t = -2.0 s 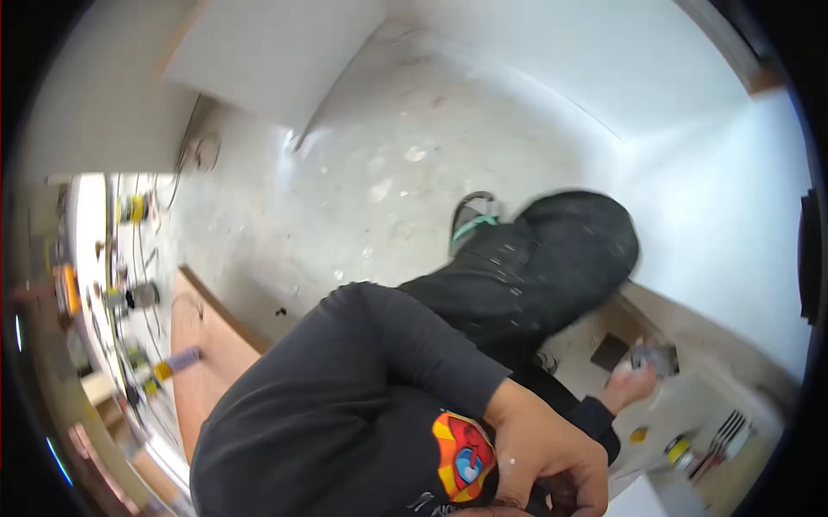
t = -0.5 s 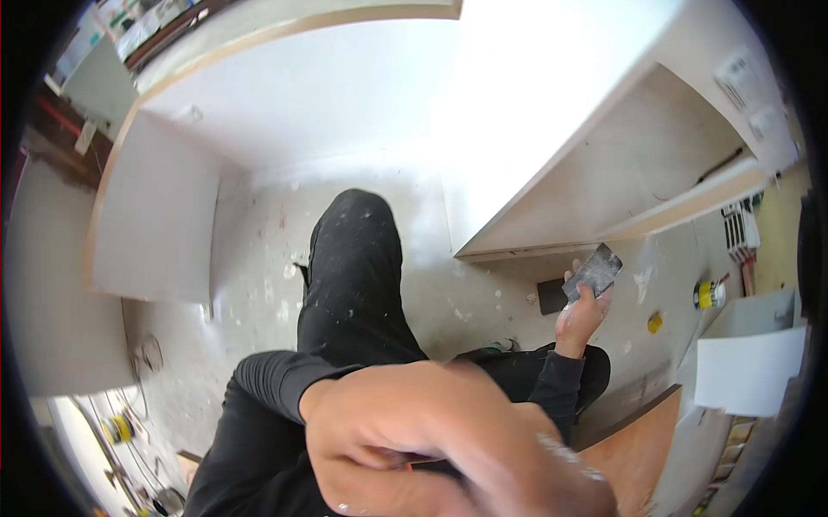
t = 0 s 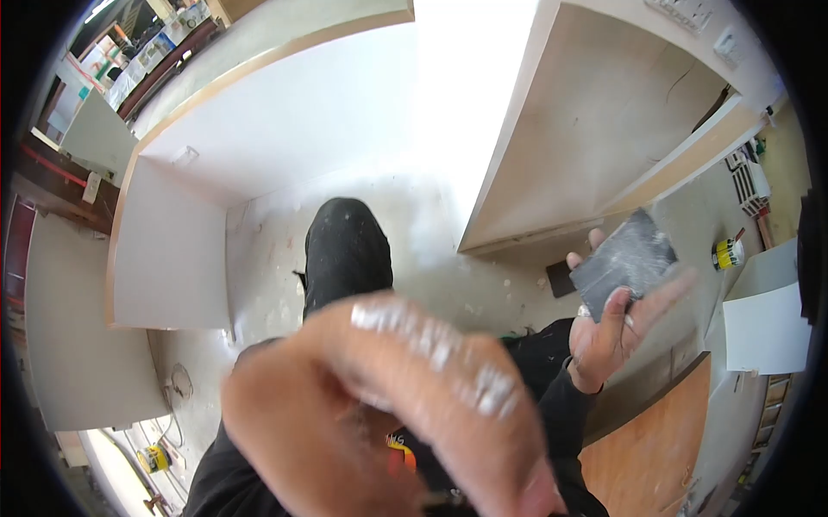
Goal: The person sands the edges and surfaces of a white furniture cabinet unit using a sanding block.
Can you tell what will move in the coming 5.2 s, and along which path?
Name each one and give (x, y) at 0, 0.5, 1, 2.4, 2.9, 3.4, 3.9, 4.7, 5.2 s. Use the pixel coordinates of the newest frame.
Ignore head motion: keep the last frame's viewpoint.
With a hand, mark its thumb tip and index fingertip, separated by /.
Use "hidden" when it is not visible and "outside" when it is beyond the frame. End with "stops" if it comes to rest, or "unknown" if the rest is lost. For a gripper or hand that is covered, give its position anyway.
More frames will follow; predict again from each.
dusty gray sandpaper piece: (625, 264) (700, 426) (718, 429) hidden (639, 234) (587, 227) (559, 210) (532, 121) (510, 161)
left hand: outside/(399, 514) (551, 516)/(553, 502) outside unknown
right hand: (626, 284)/(667, 242) (676, 381)/(711, 364) unknown

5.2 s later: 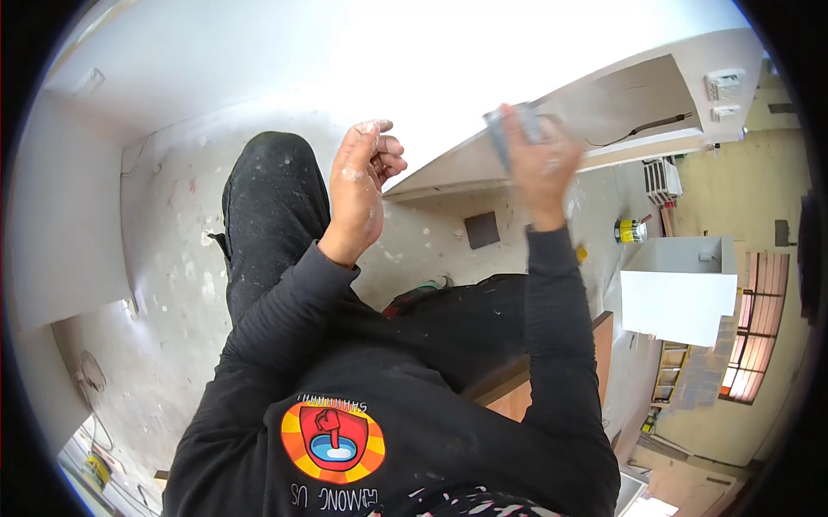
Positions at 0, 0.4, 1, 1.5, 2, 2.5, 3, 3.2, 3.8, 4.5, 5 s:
dusty gray sandpaper piece: (512, 132) (462, 162) (425, 183) (426, 174) (424, 175) (423, 177) (471, 227) (482, 227) (477, 219) (470, 220) (468, 220)
left hand: (367, 126)/(392, 124) (281, 101)/(327, 88) (174, 111)/(231, 80) (197, 95)/(257, 72) (192, 101)/(255, 81) (228, 91)/(294, 88) (424, 173)/(415, 160) (421, 169)/(412, 166) (426, 176)/(423, 179) (432, 185)/(426, 189) (429, 165)/(420, 164)
right hand: (511, 105)/(530, 134) (458, 147)/(476, 167) (417, 170)/(435, 184) (419, 161)/(436, 178) (415, 163)/(430, 179) (408, 175)/(425, 186) (458, 230)/(471, 221) (471, 230)/(482, 223) (467, 217)/(479, 213) stops

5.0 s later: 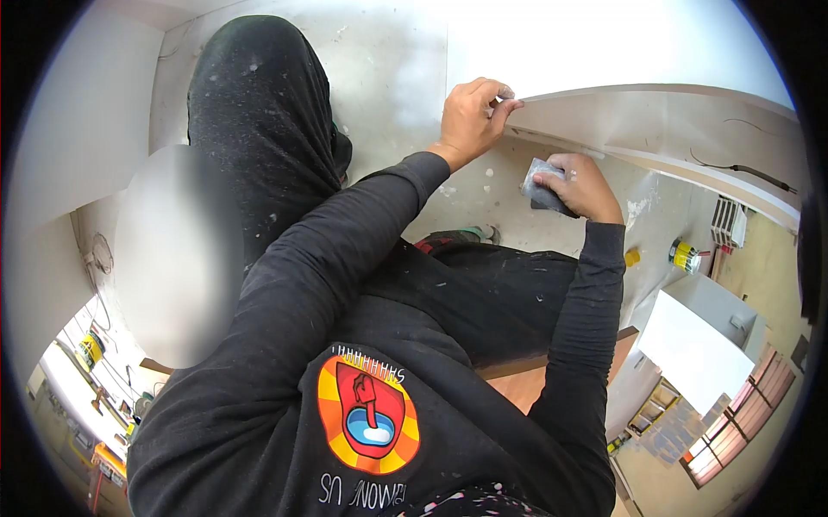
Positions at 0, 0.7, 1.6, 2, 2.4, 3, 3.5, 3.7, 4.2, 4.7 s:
dusty gray sandpaper piece: (543, 182) (520, 120) (493, 111) (473, 113) (478, 114) (453, 126) (462, 130) (450, 132) (457, 125) (452, 121)
left hand: (519, 102)/(508, 98) (460, 67)/(466, 70) (414, 101)/(426, 110) (405, 99)/(415, 110) (420, 101)/(432, 109) (433, 119)/(440, 118) (470, 127)/(449, 124) (457, 140)/(451, 138) (466, 137)/(454, 122) (464, 138)/(448, 121)
right hand: (538, 177)/(552, 179) (513, 115)/(527, 121) (480, 102)/(499, 123) (461, 107)/(481, 127) (465, 105)/(484, 122) (444, 122)/(457, 136) (463, 148)/(468, 143) (491, 182)/(487, 150) (505, 175)/(512, 160) (500, 174)/(503, 155)

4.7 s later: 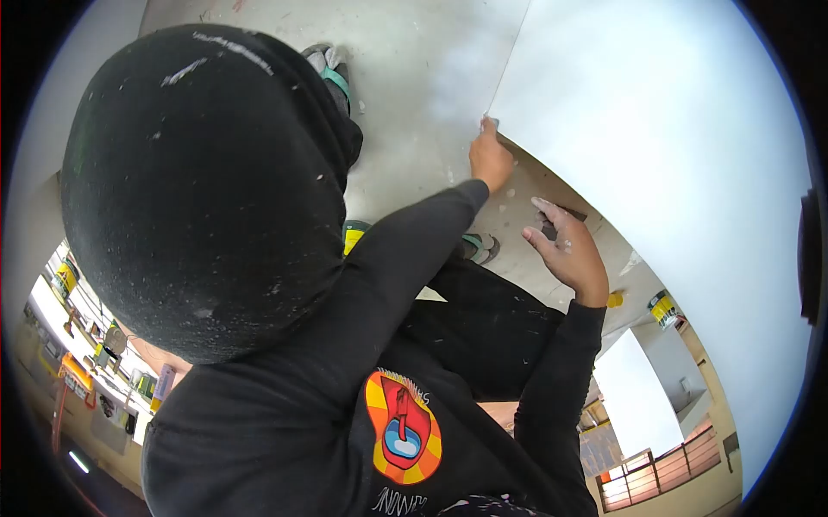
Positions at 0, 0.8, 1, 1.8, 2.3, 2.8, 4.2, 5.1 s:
dusty gray sandpaper piece: (490, 123) (477, 128) (489, 124) (488, 125) (493, 128) (490, 122) (557, 154) (623, 258)
left hand: (498, 148)/(486, 119) (480, 139)/(466, 120) (495, 138)/(485, 116) (497, 140)/(487, 119) (496, 142)/(486, 120) (496, 138)/(487, 115) (574, 192)/(550, 140) (579, 279)/(622, 237)
right hand: (526, 230)/(537, 202) (528, 226)/(539, 198) (527, 227)/(538, 197) (526, 225)/(536, 196) (521, 223)/(530, 192) (520, 219)/(530, 192) (573, 249)/(585, 221) (625, 275)/(615, 231)

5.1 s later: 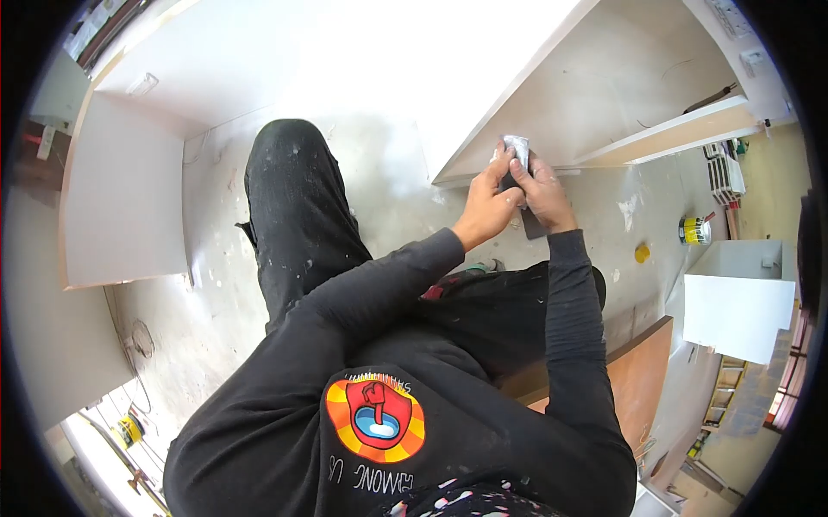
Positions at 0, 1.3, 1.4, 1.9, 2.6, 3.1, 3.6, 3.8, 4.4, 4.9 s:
dusty gray sandpaper piece: (516, 155) (516, 141) (513, 139) (612, 24) outside (621, 13) outside hidden hidden hidden
left hand: (509, 191)/(508, 149) (496, 118)/(507, 125) (490, 111)/(504, 119) (458, 91)/(477, 97) stops
right hand: (516, 155)/(501, 150) (505, 152)/(534, 122) (502, 165)/(521, 121) (611, 53)/outside (654, 31)/outside (629, 47)/outside (685, 4)/outside unknown

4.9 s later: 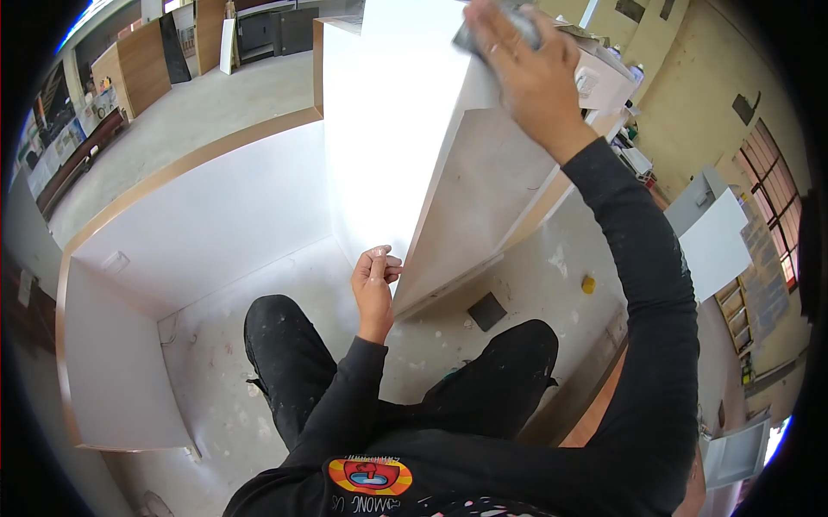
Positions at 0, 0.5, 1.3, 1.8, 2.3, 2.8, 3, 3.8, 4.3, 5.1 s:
dusty gray sandpaper piece: (497, 28) (439, 189) (420, 234) (441, 179) (454, 147) (463, 130) (458, 129) (457, 123) (453, 141) (433, 193)
left hand: (377, 249)/(389, 249) (380, 250)/(387, 248) (461, 103)/(434, 52) (299, 212)/(291, 204) (319, 230)/(300, 208) (327, 242)/(307, 212) (329, 244)/(311, 211) (331, 249)/(312, 213) (329, 249)/(307, 212) (328, 245)/(316, 219)
right hand: (512, 64)/(463, 30) (446, 204)/(409, 188) (417, 243)/(423, 217) (438, 183)/(442, 156) (447, 151)/(444, 140) (462, 139)/(459, 124) (455, 133)/(450, 124) (452, 133)/(449, 120) (457, 143)/(452, 133) (433, 187)/(432, 171)

